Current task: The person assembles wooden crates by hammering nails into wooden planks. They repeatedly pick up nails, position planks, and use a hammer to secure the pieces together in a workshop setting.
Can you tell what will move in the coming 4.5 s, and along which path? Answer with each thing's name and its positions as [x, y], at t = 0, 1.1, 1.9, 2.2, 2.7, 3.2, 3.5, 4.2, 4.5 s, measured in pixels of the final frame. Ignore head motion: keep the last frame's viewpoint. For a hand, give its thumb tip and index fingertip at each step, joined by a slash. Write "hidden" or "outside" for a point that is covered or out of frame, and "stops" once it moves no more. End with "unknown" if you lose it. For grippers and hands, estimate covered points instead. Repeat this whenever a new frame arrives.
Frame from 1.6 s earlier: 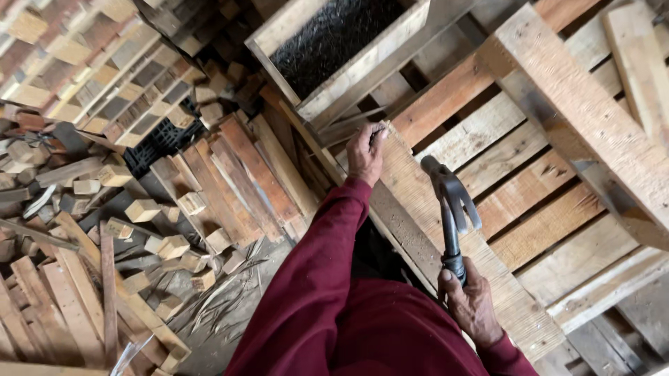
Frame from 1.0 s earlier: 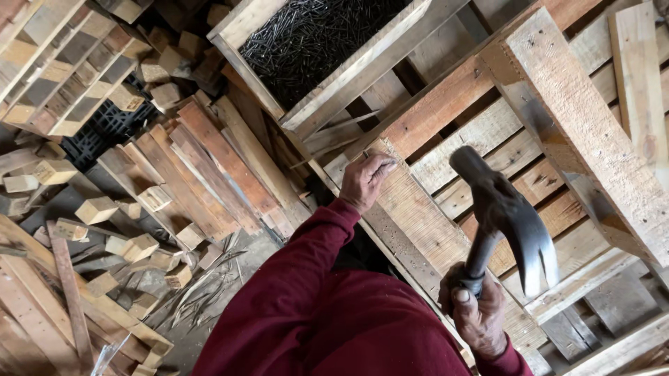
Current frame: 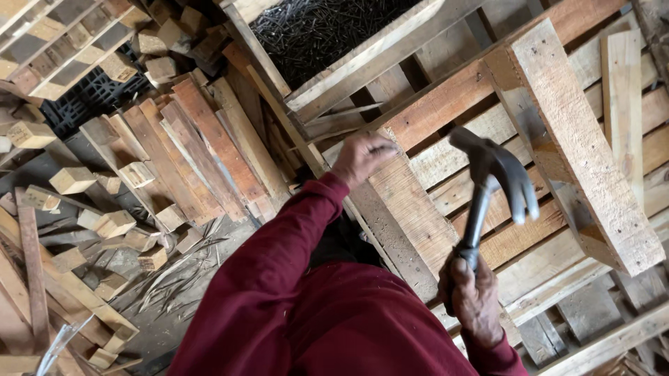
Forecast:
claw hammer with black grip: [479, 209] [408, 226] [412, 220] [416, 217] [488, 204] [520, 211] [651, 233] [507, 213] [492, 171]
left hand: [390, 147]/[389, 148] [395, 133]/[382, 128] [385, 112]/[365, 126] [364, 96]/[351, 102] [358, 95]/[340, 97] [341, 89]/[349, 101] [348, 89]/[345, 82] [342, 91]/[341, 96] [333, 84]/[341, 90]
right hand: [459, 263]/[450, 265] [444, 266]/[455, 248] [414, 256]/[416, 260] [425, 258]/[420, 265] [480, 233]/[468, 236] [487, 220]/[474, 231] [650, 254]/[597, 255] [483, 225]/[474, 231] [483, 236]/[481, 235]

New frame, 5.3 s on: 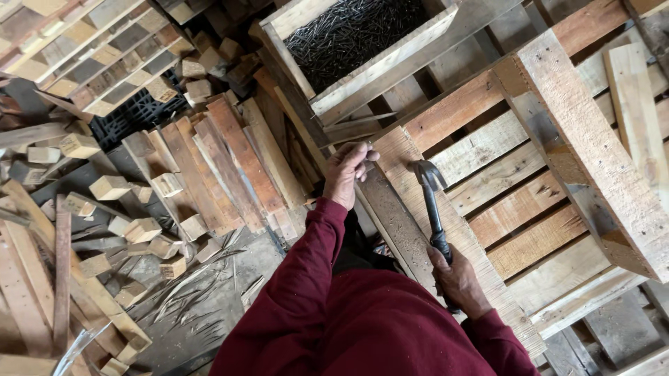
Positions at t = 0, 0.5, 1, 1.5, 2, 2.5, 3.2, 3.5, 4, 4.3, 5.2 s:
claw hammer with black grip: [433, 211] [438, 208] [432, 185] [444, 180] [442, 176] [453, 175] [597, 190] [439, 195] [414, 156] [411, 179] [411, 188]
left hand: [361, 147]/[364, 149] [391, 149]/[390, 147] [394, 155]/[392, 145] [396, 187]/[369, 143] [399, 188]/[368, 142] [395, 189]/[367, 143] [400, 186]/[371, 139] [390, 184]/[372, 142] [354, 108]/[352, 108] [359, 62]/[355, 44] [314, 25]/[321, 43]
right hand: [433, 250]/[433, 259] [436, 246]/[438, 259] [440, 233]/[442, 246] [454, 228]/[455, 244] [462, 204]/[462, 223] [478, 211]/[476, 229] [536, 209]/[525, 189] [456, 234]/[455, 243] [422, 198]/[424, 219] [416, 213]/[424, 223] [412, 219]/[425, 233]

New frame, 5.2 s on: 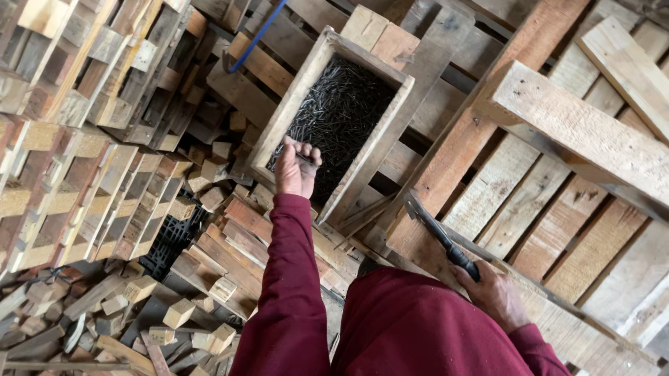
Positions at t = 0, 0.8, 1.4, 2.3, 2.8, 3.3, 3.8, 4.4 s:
claw hammer with black grip: [439, 235] [523, 348] [525, 356] outside outside outside outside [511, 367]
handful of nails: [306, 161] [471, 365] [503, 297] [495, 262] [507, 268] [502, 260] [497, 246] [485, 275]
left hand: [284, 139]/[297, 150] [475, 372]/[473, 368] [509, 304]/[510, 298] [505, 271]/[506, 264] [512, 269]/[510, 262] [509, 263]/[508, 254] [508, 247]/[501, 248] [501, 281]/[501, 271]
right hand: [455, 271]/[473, 276] outside outside outside outside outside outside outside

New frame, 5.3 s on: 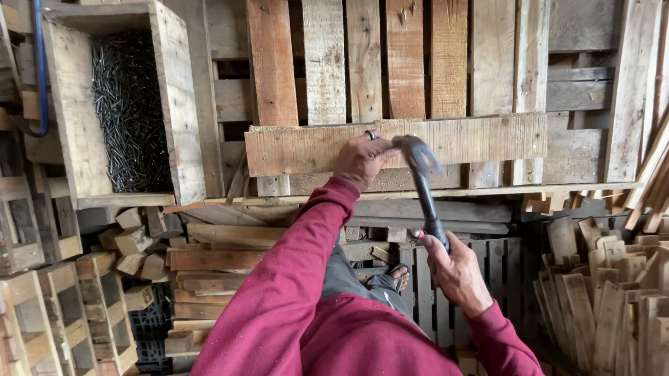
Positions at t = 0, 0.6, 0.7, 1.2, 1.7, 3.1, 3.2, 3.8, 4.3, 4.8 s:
claw hammer with black grip: [425, 198] [494, 162] [646, 254] [662, 240] [649, 187] [403, 161] [369, 145] [157, 84] [150, 84] [150, 84]
partly built wooden pallet: [392, 42] [392, 42] [392, 42] [392, 42] [392, 42] [392, 42] [392, 42] [392, 42] [388, 1] [378, 11]
handful of nails: [389, 150] [335, 107] [333, 106] [333, 104] [332, 106] [292, 121] [295, 124] [314, 148] [329, 167] hidden
left hand: [397, 154]/[394, 149] [340, 106]/[341, 101] [338, 105]/[340, 99] [338, 106]/[335, 98] [338, 105]/[341, 103] [295, 108]/[302, 112] [239, 120]/[246, 123] [235, 158]/[249, 161] [344, 151]/[348, 155] [413, 182]/[420, 199]
right hand: [432, 238]/[431, 248] [494, 229]/[485, 241] [583, 249]/[553, 245] [610, 242]/[580, 232] [585, 217]/[560, 202] [403, 199]/[407, 218] [375, 180]/[384, 193] [174, 73]/[155, 59] [432, 130]/[445, 138] [421, 151]/[435, 159]

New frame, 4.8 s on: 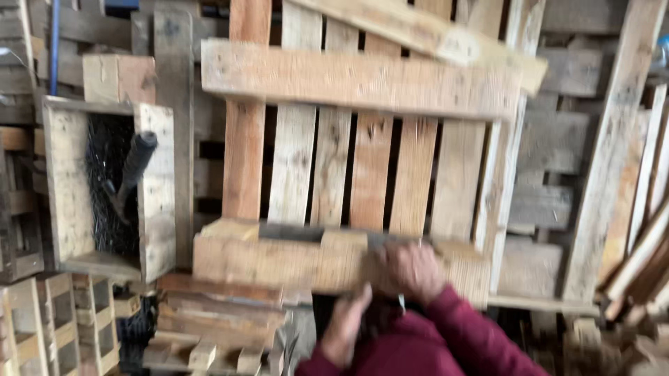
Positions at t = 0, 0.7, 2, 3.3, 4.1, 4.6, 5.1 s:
partly built wooden pallet: [361, 104] [363, 121] [443, 124] [376, 80] [393, 47] [361, 102] [352, 115]
left hand: [363, 284]/[371, 296] [317, 159]/[328, 158] [447, 63]/[427, 90] [379, 177]/[372, 154] [306, 253]/[309, 210] [275, 225]/[265, 184] [323, 95]/[289, 110]
right hand: [378, 251]/[393, 257] [390, 98]/[419, 112] [472, 167]/[464, 179] [422, 215]/[437, 187] [407, 208]/[421, 178] [333, 247]/[354, 233] [339, 242]/[345, 236]

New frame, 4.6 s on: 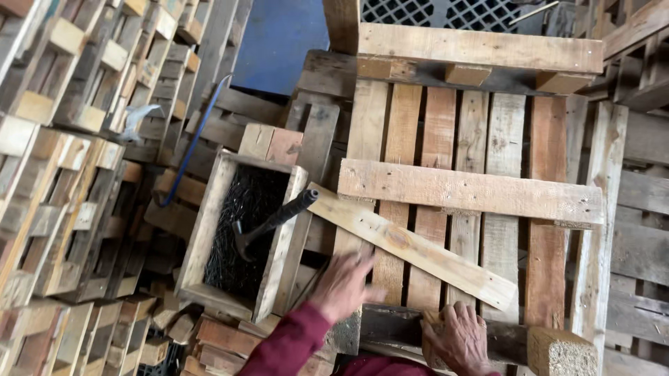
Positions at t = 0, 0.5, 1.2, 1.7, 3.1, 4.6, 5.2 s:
claw hammer with black grip: [270, 223] [270, 223] [270, 223] [270, 223] outside outside [429, 356]
partly built wooden pallet: [465, 198] [459, 202] [496, 179] [461, 191] [459, 268] stops
left hand: [382, 295]/[373, 255] [431, 188]/[396, 195] [452, 141]/[443, 139] [337, 297]/[331, 294] outside [376, 258]/[373, 257] [375, 259]/[371, 256]
right hand: [424, 328]/[444, 317] [424, 324]/[429, 319] [430, 303]/[444, 296] [434, 281]/[449, 280] outside outside outside

